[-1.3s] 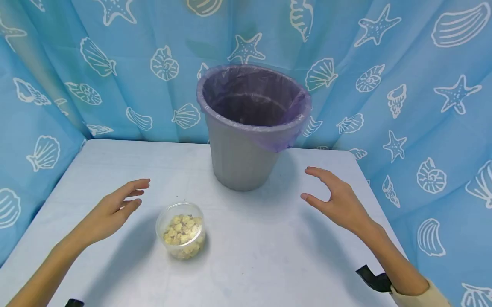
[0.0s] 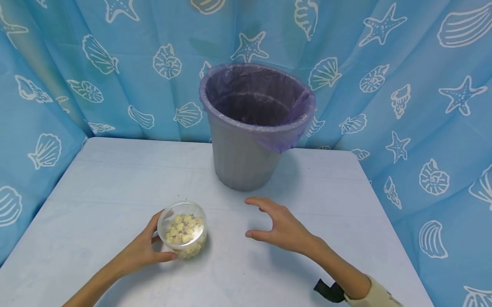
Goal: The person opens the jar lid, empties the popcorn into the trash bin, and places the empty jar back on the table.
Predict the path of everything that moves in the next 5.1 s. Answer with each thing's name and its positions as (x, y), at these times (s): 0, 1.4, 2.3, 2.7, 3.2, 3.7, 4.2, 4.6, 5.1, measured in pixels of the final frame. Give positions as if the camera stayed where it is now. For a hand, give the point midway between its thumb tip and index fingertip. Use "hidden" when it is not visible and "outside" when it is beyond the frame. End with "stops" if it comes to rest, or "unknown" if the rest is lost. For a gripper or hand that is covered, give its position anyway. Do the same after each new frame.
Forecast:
clear plastic jar: (184, 232) (220, 218) (255, 202) (260, 204) (262, 190) (264, 191) (265, 204) (262, 189) (264, 200)
clear round jar lid: (181, 223) (220, 206) (257, 193) (263, 194) (263, 179) (267, 180) (270, 195) (266, 179) (268, 191)
yellow popcorn: (185, 234) (220, 218) (255, 203) (260, 206) (261, 193) (262, 193) (264, 208) (261, 192) (263, 204)
left hand: (182, 228) (221, 212) (255, 199) (261, 201) (263, 190) (264, 190) (265, 201) (264, 188) (263, 198)
right hand: (249, 216) (244, 205) (263, 192) (269, 192) (282, 183) (275, 182) (278, 191) (276, 181) (276, 188)

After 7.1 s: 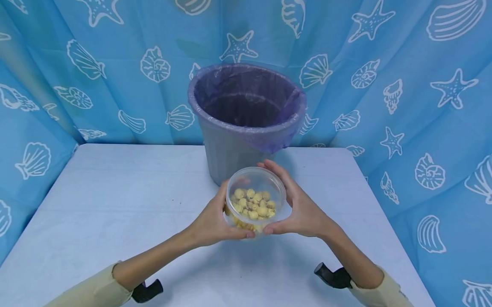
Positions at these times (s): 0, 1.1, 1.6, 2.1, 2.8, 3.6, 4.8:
clear plastic jar: (254, 202) (254, 194) (256, 208) (254, 195) (253, 197) (240, 203) (213, 194)
clear round jar lid: (256, 194) (258, 185) (258, 200) (258, 186) (258, 188) (288, 179) (298, 215)
yellow popcorn: (253, 207) (252, 199) (255, 214) (253, 200) (251, 201) (240, 206) (213, 196)
left hand: (253, 201) (256, 196) (255, 206) (255, 196) (254, 197) (243, 200) (216, 190)
right hand: (267, 189) (266, 184) (266, 194) (265, 186) (265, 187) (291, 179) (301, 209)

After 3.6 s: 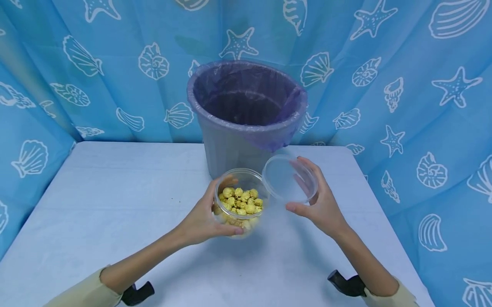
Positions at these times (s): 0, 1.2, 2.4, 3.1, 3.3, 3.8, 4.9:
clear plastic jar: (240, 202) (212, 193) (188, 169) (175, 164) (174, 162) (167, 136) (201, 61)
clear round jar lid: (289, 178) (298, 215) stops
yellow popcorn: (240, 206) (212, 196) (189, 175) (177, 169) (176, 167) (168, 142) (192, 66)
left hand: (243, 200) (215, 189) (193, 168) (181, 162) (180, 159) (172, 136) (205, 67)
right hand: (292, 178) (302, 208) (315, 171) (314, 104) (311, 89) (300, 90) unknown

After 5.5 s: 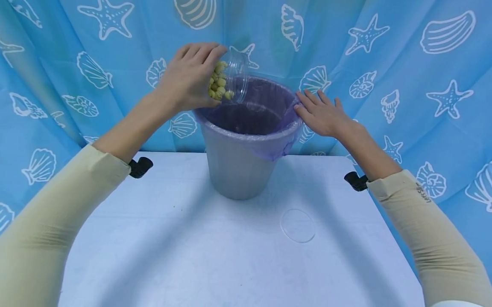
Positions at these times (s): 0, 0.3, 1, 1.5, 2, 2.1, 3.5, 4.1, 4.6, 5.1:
clear plastic jar: (222, 75) (228, 80) (236, 87) (236, 93) (238, 95) stops
yellow popcorn: (218, 83) (224, 85) (235, 97) (235, 102) (236, 104) (236, 104) (236, 104) (236, 107) stops
left hand: (227, 81) (233, 83) (238, 90) (241, 97) (242, 100) (242, 100) (242, 99) (242, 101) (242, 102) (244, 96)

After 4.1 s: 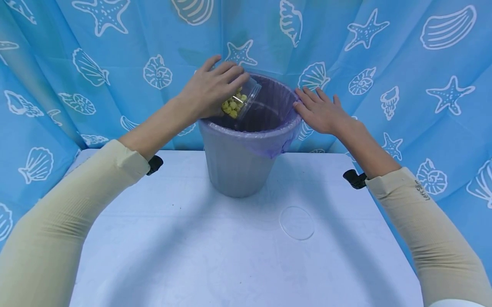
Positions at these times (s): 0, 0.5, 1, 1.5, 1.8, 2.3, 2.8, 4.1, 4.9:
clear plastic jar: (237, 93) (238, 93) (237, 93) (237, 94) (238, 94) (239, 96) (239, 89) (147, 141) hidden
yellow popcorn: (234, 104) (234, 105) (234, 106) (233, 107) (241, 115) (234, 111) hidden hidden hidden
left hand: (240, 98) (240, 99) (242, 93) (241, 93) (243, 92) (244, 92) (240, 87) (153, 141) unknown

